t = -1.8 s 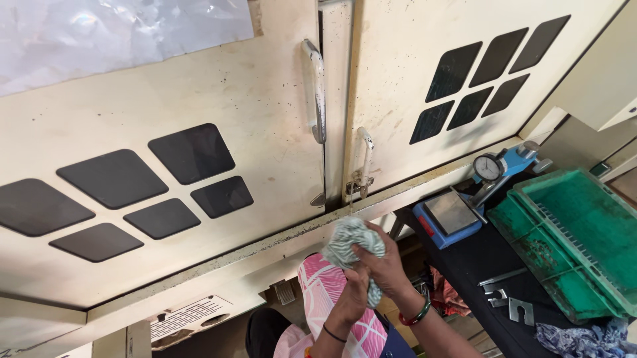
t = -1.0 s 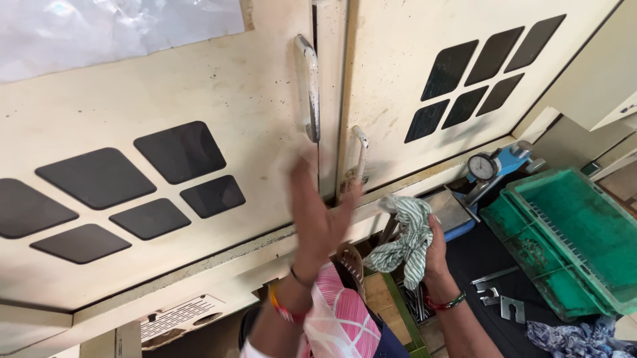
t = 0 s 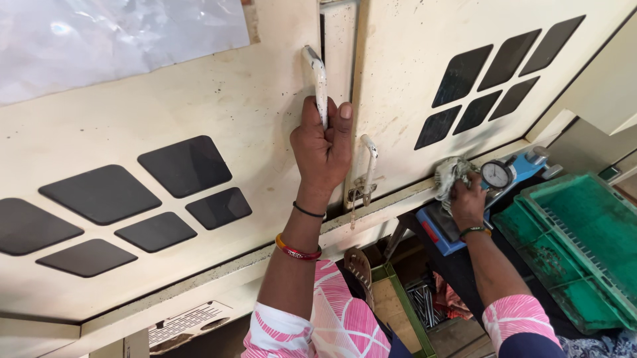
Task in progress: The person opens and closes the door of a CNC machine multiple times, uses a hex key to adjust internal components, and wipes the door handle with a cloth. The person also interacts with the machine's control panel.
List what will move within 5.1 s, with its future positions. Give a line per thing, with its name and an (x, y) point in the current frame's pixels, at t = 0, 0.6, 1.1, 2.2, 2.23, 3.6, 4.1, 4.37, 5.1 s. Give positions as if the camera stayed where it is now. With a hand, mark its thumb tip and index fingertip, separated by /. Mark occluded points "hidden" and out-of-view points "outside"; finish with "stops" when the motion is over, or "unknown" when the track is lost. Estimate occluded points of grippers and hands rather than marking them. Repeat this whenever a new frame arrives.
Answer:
green-striped white cloth: (453, 175) (463, 187) (464, 189) (470, 193) stops
dark steel rod: hidden hidden hidden (505, 285) (505, 285) (359, 184) (357, 182) (353, 183) (342, 195)
right hand: (457, 191)/(456, 185) (445, 208)/(450, 199) (437, 202)/(451, 198) (510, 269)/(514, 291) (512, 268)/(513, 290) (362, 129)/(352, 146) (368, 128)/(360, 144) (364, 131)/(354, 141) (354, 142)/(347, 152)

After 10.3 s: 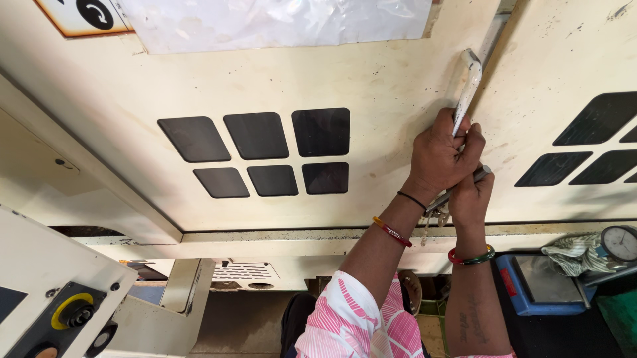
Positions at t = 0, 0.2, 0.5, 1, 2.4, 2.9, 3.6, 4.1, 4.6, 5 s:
cream sliding door with paper sheet: (294, 95) (294, 95) (294, 95) (294, 95) (294, 95) (289, 96) (132, 108) (97, 111) (37, 99) (44, 102)
cream sliding door with latch: (583, 112) (583, 112) (583, 112) (583, 112) (583, 112) (605, 113) (490, 143) (490, 143) hidden hidden
dark steel rod: (457, 190) (457, 191) (457, 191) (456, 190) (456, 189) (452, 205) (348, 175) (303, 135) (273, 127) (296, 107)
shiny machined steel rod: hidden hidden hidden hidden hidden hidden hidden (275, 103) (297, 104) (313, 104)
left hand: (476, 129)/(465, 126) (477, 128)/(464, 126) (477, 128)/(464, 127) (476, 129)/(464, 127) (477, 128)/(464, 127) (472, 127)/(457, 136) (297, 138)/(289, 143) (189, 142)/(182, 147) (133, 140)/(125, 146) (133, 138)/(126, 144)
right hand: (463, 160)/(451, 172) (463, 160)/(451, 171) (464, 160)/(452, 172) (463, 160)/(452, 173) (462, 161)/(451, 172) (471, 178)/(460, 179) (367, 158)/(360, 161) (306, 129)/(323, 121) (266, 86)/(280, 99) (307, 95)/(310, 96)

